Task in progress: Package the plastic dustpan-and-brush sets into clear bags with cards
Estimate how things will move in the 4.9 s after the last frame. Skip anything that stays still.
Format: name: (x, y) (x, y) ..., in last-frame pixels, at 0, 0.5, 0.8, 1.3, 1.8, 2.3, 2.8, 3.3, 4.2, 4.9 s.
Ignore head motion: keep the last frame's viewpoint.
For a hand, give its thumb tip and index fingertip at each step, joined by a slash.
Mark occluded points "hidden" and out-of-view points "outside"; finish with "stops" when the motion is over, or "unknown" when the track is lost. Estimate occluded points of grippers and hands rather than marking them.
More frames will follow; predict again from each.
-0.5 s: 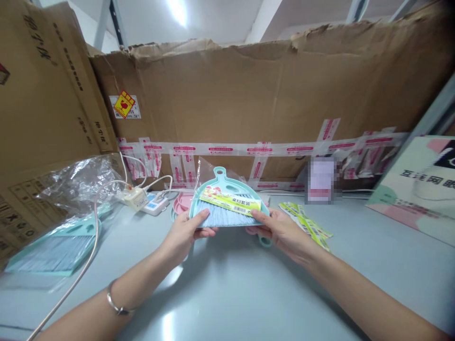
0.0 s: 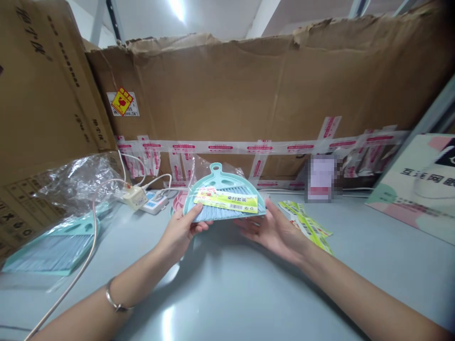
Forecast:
teal dustpan-and-brush set with card and clear bag: (223, 195) (224, 197) (222, 197) (220, 195) (220, 195) (228, 199) (230, 192) (225, 192) (223, 194) (334, 198)
left hand: (204, 205)/(206, 207) (208, 205)/(204, 202) (206, 205)/(203, 209) (206, 203)/(205, 205) (204, 200)/(202, 212) (209, 209)/(204, 222) (206, 221)/(207, 206) (201, 203)/(195, 212) (204, 214)/(200, 199) (197, 199)/(193, 190)
right hand: (264, 199)/(243, 203) (258, 202)/(250, 200) (255, 204)/(249, 209) (246, 215)/(244, 210) (246, 212)/(243, 211) (251, 214)/(250, 207) (252, 208)/(252, 197) (245, 221)/(244, 211) (247, 216)/(245, 209) (364, 203)/(352, 199)

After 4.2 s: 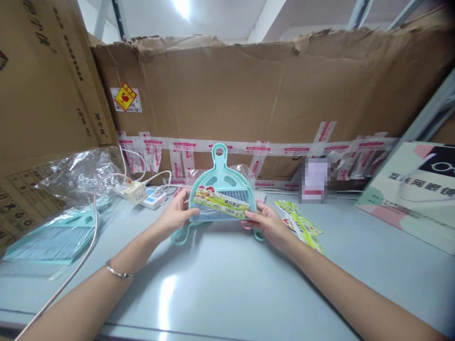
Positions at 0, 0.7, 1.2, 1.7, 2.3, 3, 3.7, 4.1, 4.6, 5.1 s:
teal dustpan-and-brush set with card and clear bag: (222, 191) (326, 199) (356, 216) (396, 239) stops
pink dustpan: (200, 199) (200, 199) (200, 199) (196, 199) (168, 173) (227, 178) (207, 185) (210, 188) (213, 194) (195, 195)
pink brush with white bristles: hidden (245, 205) (245, 205) (245, 205) (245, 205) (245, 205) (245, 205) (245, 205) (258, 240) (332, 233)
left hand: (204, 209)/(201, 195) (197, 195)/(194, 186) (196, 195)/(193, 189) (188, 209)/(184, 204) (149, 165)/(141, 148) (187, 156)/(202, 153) (192, 190)/(188, 179) (195, 194)/(193, 181) (196, 203)/(193, 189) (178, 207)/(176, 188)
right hand: (244, 212)/(243, 206) (352, 203)/(342, 199) unknown

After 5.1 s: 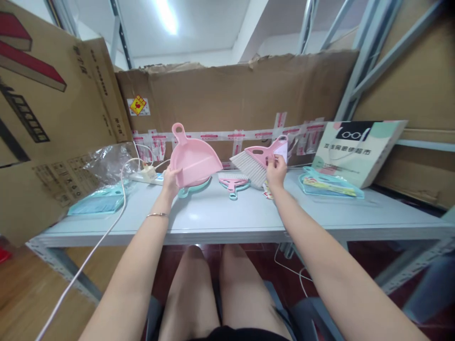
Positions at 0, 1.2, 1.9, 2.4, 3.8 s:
pink dustpan: (193, 160) (211, 176) (214, 179) (215, 181) (214, 185)
pink brush with white bristles: (257, 159) (218, 179) (216, 179) (215, 180) (212, 184)
left hand: (183, 168)/(180, 159) (212, 180)/(211, 167) (213, 183)/(210, 167) (210, 176)/(209, 170) (205, 172)/(207, 176)
right hand: (270, 156)/(267, 157) (226, 169)/(226, 168) (225, 171)/(224, 169) (220, 172)/(222, 164) (220, 173)/(218, 176)

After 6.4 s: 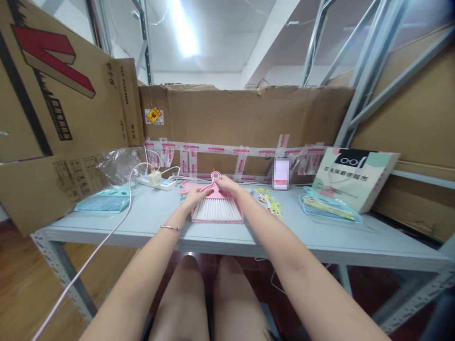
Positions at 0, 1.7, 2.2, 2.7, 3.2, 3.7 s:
yellow-green label card: (270, 204) (273, 199) (239, 182) (213, 204) (215, 204) (220, 202)
left hand: (213, 190)/(210, 195) (213, 190)/(212, 192) (212, 189)/(212, 191) (213, 189)/(210, 194) (214, 189)/(213, 190) (215, 196)/(214, 186)

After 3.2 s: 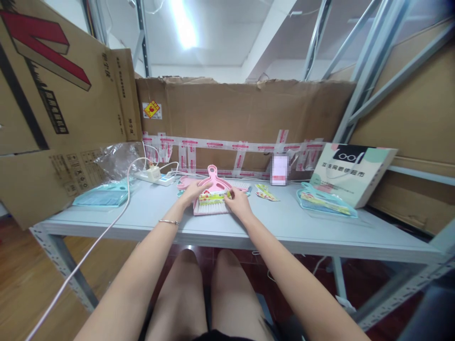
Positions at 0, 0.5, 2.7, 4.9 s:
left hand: (212, 183)/(211, 185) (214, 190)/(213, 181) (113, 160)/(106, 157) unknown
right hand: (226, 196)/(229, 197) (223, 193)/(224, 183) stops

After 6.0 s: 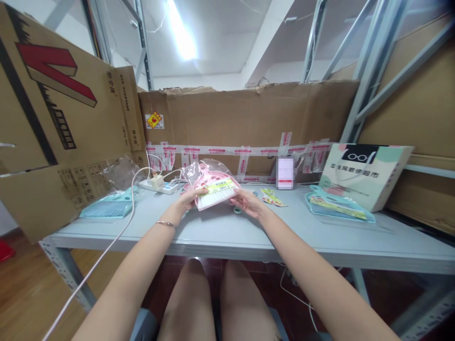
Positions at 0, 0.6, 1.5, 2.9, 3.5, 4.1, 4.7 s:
clear plastic bag: (208, 179) (213, 183) (219, 186) (217, 182) (217, 188) (220, 189) (222, 187)
left hand: (212, 193)/(212, 191) (210, 194)/(210, 192) (209, 193)/(210, 192) (205, 194)/(204, 195) (206, 193)/(202, 202) (210, 194)/(204, 204) (209, 200)/(210, 192)

